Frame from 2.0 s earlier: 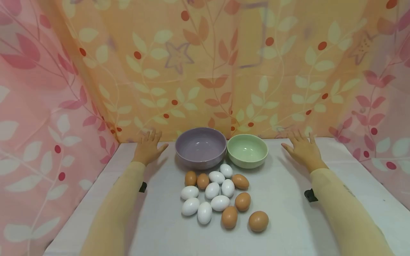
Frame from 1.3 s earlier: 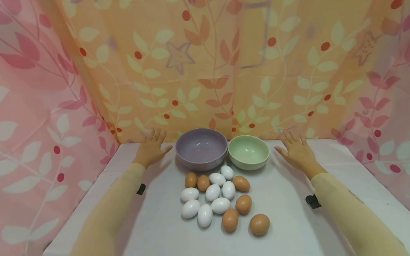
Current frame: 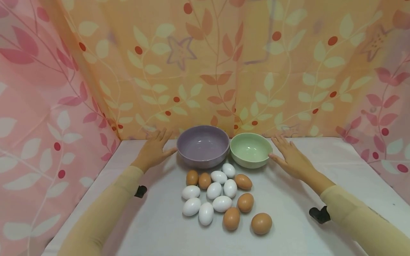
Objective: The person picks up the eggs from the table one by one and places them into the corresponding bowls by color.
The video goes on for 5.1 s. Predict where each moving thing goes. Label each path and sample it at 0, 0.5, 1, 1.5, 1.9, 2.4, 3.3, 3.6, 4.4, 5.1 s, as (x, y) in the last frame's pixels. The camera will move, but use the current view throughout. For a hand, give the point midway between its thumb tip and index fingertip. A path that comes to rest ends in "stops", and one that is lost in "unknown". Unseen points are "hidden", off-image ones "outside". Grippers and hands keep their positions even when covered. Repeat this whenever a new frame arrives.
right hand: (271, 147) (271, 151) (269, 153) (274, 156) (273, 163) (273, 175) (268, 198) (267, 204) (265, 216) (263, 221)

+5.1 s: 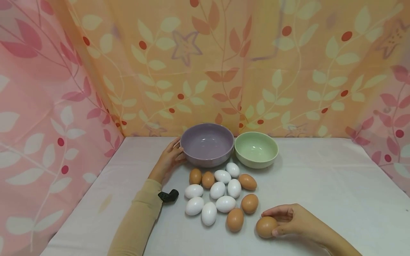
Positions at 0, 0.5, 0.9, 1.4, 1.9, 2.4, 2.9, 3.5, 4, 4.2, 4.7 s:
brown egg: (267, 227) (266, 224) (267, 221) (264, 209) (263, 199) (265, 186) (261, 177) (257, 166) (255, 160) (255, 157) (254, 152)
right hand: (268, 224) (267, 222) (268, 218) (266, 206) (265, 196) (267, 183) (263, 174) (259, 163) (258, 156) (257, 154) (256, 149)

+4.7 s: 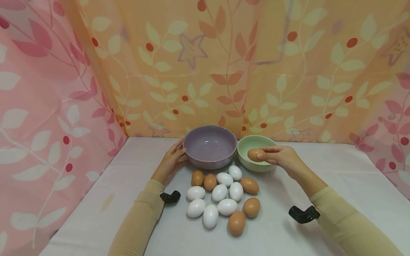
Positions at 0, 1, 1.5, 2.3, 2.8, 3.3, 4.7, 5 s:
brown egg: (257, 155) (255, 148) (252, 148) (251, 150) (250, 152) stops
right hand: (259, 152) (256, 145) (252, 144) (250, 148) stops

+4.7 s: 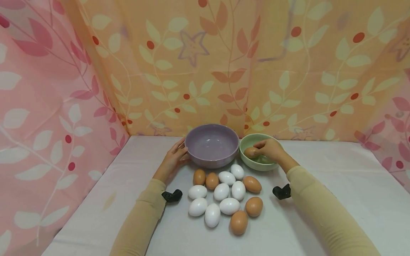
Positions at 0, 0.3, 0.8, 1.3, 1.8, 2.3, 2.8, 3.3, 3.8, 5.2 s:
right hand: (252, 150) (252, 148) (257, 149) (261, 157) (261, 166) (261, 171) (260, 174) (259, 178) (256, 180) (251, 183)

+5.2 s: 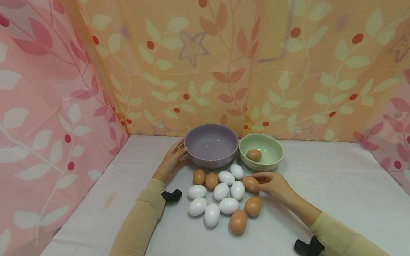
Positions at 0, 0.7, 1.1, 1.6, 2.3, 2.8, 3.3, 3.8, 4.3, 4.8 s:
brown egg: (251, 184) (251, 184) (253, 180) (255, 174) (255, 164) (256, 156) (255, 151) (256, 148) stops
right hand: (251, 183) (251, 182) (253, 178) (255, 173) (255, 161) (256, 154) (255, 148) (256, 145) stops

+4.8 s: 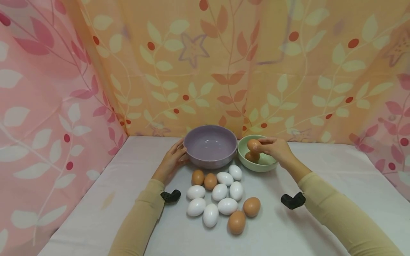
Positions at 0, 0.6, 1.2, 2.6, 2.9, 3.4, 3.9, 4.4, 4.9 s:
right hand: (255, 143) (256, 143) (255, 142) (252, 147) (251, 148) (251, 149) (251, 148) (252, 148) (254, 155)

